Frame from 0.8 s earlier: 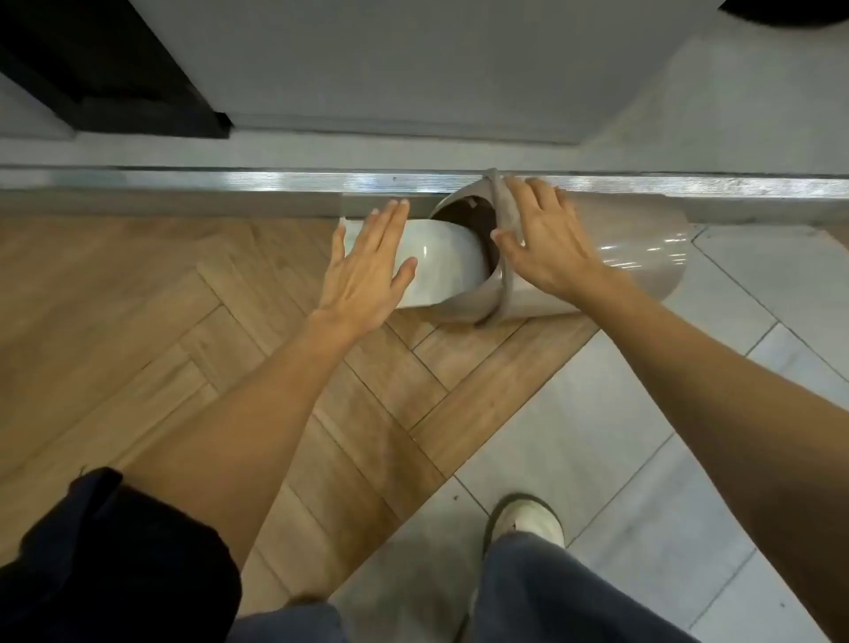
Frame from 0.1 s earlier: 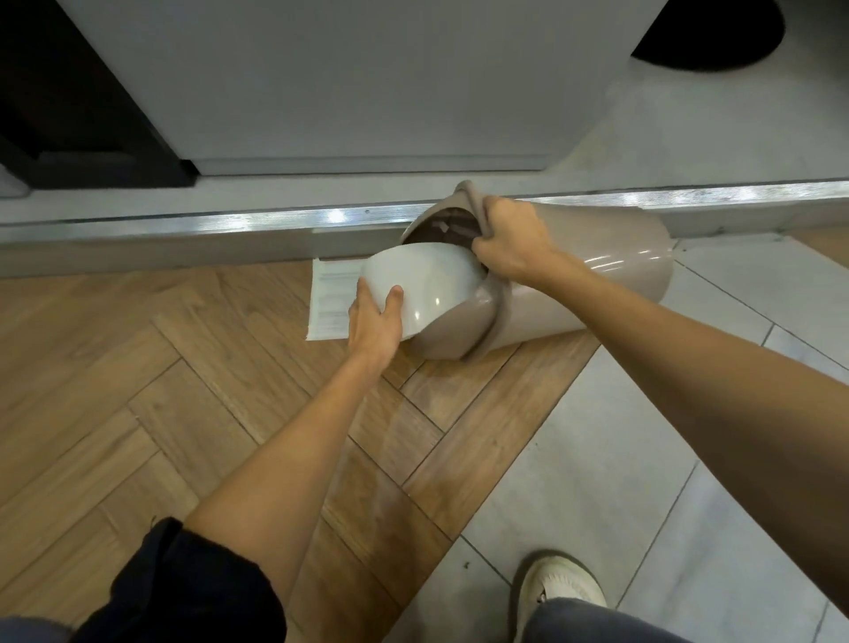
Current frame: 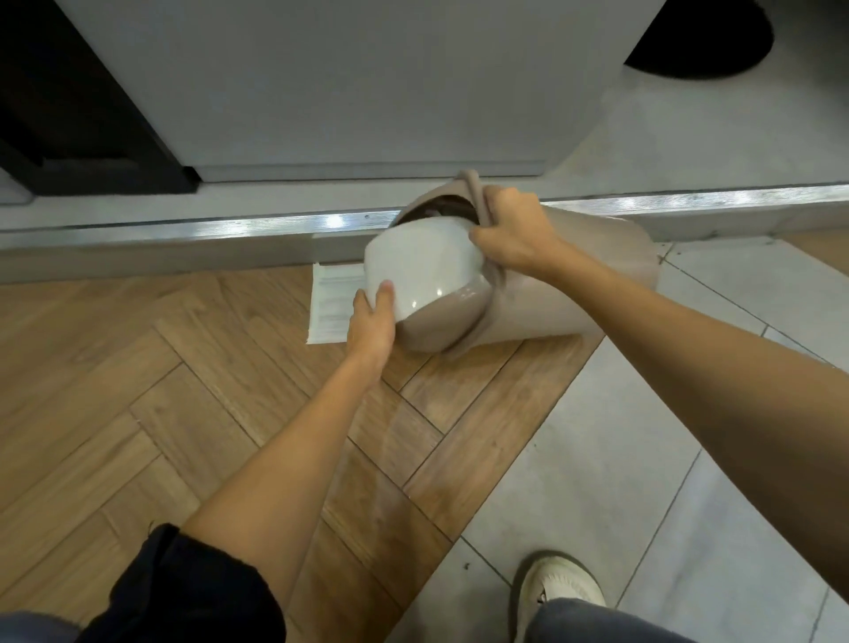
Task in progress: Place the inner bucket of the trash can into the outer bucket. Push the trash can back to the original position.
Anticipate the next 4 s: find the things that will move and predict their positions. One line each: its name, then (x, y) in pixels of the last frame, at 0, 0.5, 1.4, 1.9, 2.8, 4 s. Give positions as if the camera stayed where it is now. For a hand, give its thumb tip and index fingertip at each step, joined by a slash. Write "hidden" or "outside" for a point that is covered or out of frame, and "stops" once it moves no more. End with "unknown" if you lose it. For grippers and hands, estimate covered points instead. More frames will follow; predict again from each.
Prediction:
beige trash can with white swing lid: (504, 276) (496, 247) (498, 281) (491, 278) (408, 289) (379, 205)
left hand: (382, 278)/(364, 286) (385, 208)/(397, 234) (469, 106)/(448, 169) (348, 224)/(354, 236) (316, 226)/(330, 242) (278, 97)/(319, 150)
right hand: (484, 230)/(483, 216) (538, 197)/(526, 178) (554, 362)/(553, 356) (620, 198)/(598, 214) (485, 242)/(497, 265) (451, 108)/(463, 173)

